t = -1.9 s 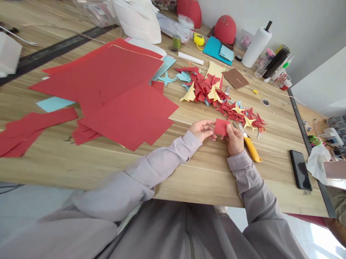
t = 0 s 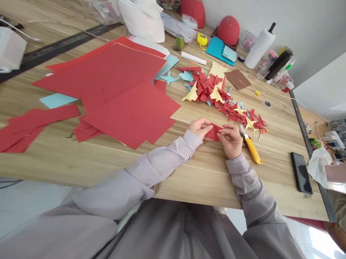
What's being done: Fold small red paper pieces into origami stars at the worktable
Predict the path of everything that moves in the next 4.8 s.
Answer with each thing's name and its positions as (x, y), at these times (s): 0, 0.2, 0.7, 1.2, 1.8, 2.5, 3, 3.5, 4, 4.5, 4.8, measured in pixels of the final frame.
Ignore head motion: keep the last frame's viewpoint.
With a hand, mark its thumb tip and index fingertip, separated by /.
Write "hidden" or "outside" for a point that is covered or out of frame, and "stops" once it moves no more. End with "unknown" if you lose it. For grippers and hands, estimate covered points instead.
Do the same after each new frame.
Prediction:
left hand: (217, 126)/(212, 126) (217, 124)/(212, 125) (219, 129)/(214, 124) (218, 129)/(215, 126) (218, 129)/(216, 128) (217, 128)/(215, 129) (218, 126)/(215, 131) (219, 130)/(216, 130) (219, 132)/(217, 131) (218, 133)/(217, 127) (215, 127)/(217, 124)
right hand: (218, 133)/(218, 132) (217, 134)/(216, 132) (220, 131)/(221, 124) (215, 136)/(216, 133) (214, 136)/(216, 135) (213, 138)/(215, 135) (213, 138)/(215, 135) (214, 136)/(215, 136) stops

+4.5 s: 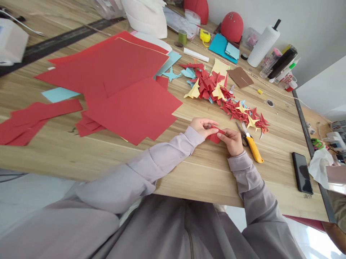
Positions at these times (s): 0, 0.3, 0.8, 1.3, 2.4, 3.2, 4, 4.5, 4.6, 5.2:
small red paper square: (215, 136) (214, 135) (215, 136) (220, 136) (225, 136) (226, 134) (225, 132) (222, 140) stops
left hand: (220, 131)/(219, 125) (217, 125)/(219, 122) (221, 131)/(218, 122) (222, 135)/(221, 125) (222, 138)/(222, 128) (222, 139)/(223, 129) (222, 142)/(222, 130) (221, 146)/(224, 132) (221, 145)/(224, 132) (223, 139)/(221, 128)
right hand: (217, 134)/(217, 135) (217, 134)/(218, 136) (217, 133)/(218, 135) (220, 130)/(222, 133) (228, 126)/(230, 135) (225, 128)/(223, 135) (217, 133)/(222, 137) (221, 130)/(222, 140) (222, 130)/(223, 140) (217, 132)/(221, 136)

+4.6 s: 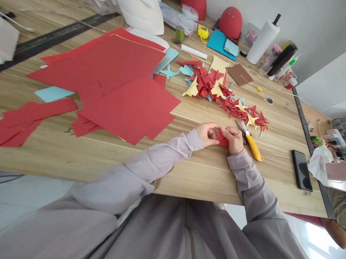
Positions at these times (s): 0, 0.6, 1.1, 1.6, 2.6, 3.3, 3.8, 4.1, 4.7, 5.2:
small red paper square: (222, 138) (221, 138) (220, 138) (219, 134) (219, 135) (221, 133) (223, 132) (225, 132) (223, 134) (223, 127)
left hand: (220, 144)/(223, 130) (222, 137)/(221, 126) (221, 138)/(221, 126) (220, 134)/(219, 124) (220, 134)/(219, 123) (221, 134)/(220, 124) (220, 134)/(219, 124) (221, 135)/(220, 126) (220, 136)/(220, 127) (219, 128)/(216, 120)
right hand: (221, 129)/(222, 139) (217, 130)/(220, 135) (223, 126)/(223, 137) (220, 127)/(220, 130) (219, 129)/(220, 134) (224, 125)/(224, 132) (227, 124)/(226, 131) (228, 123)/(228, 131) (223, 126)/(222, 132) (229, 124)/(222, 126)

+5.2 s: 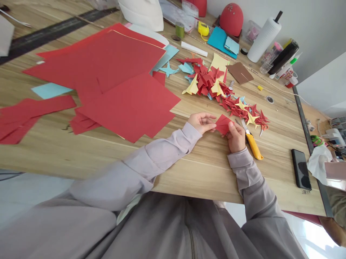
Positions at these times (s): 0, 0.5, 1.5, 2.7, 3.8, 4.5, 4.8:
left hand: (219, 127)/(216, 119) (222, 138)/(221, 127) (222, 136)/(220, 125) (217, 129)/(221, 131) (216, 125)/(213, 110) (219, 125)/(217, 122) (218, 124)/(217, 122)
right hand: (229, 122)/(222, 124) (227, 123)/(225, 131) (223, 125)/(222, 132) (224, 125)/(222, 128) (221, 128)/(221, 122) (218, 129)/(219, 126) (219, 129)/(220, 126)

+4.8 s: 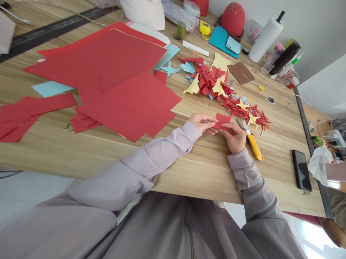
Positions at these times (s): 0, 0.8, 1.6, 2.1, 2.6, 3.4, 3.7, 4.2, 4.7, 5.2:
left hand: (219, 124)/(218, 122) (218, 127)/(217, 125) (221, 128)/(215, 126) (222, 128)/(214, 124) (223, 130)/(215, 124) (223, 132)/(217, 126) (223, 127)/(218, 125) (224, 134)/(221, 126) (222, 135)/(222, 127) (221, 137)/(222, 127)
right hand: (220, 129)/(221, 126) (222, 126)/(226, 127) (225, 123)/(230, 126) (225, 124)/(235, 122) (223, 125)/(232, 122) (225, 124)/(229, 124) (224, 124)/(229, 124) (223, 125)/(227, 124) (225, 124)/(228, 124) (227, 123)/(230, 123)

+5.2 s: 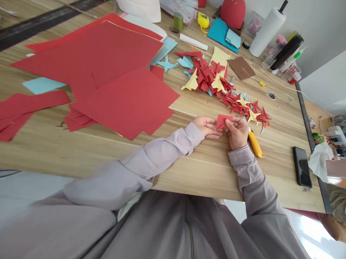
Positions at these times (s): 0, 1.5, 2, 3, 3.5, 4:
left hand: (221, 134)/(222, 124) (226, 131)/(221, 131) (226, 132)/(220, 135) (222, 133)/(220, 135) (225, 134)/(215, 137) (225, 134)/(216, 136)
right hand: (227, 120)/(230, 120) (222, 124)/(225, 134) (219, 127)/(219, 134) (220, 127)/(220, 137) (223, 125)/(222, 137) (226, 122)/(225, 134)

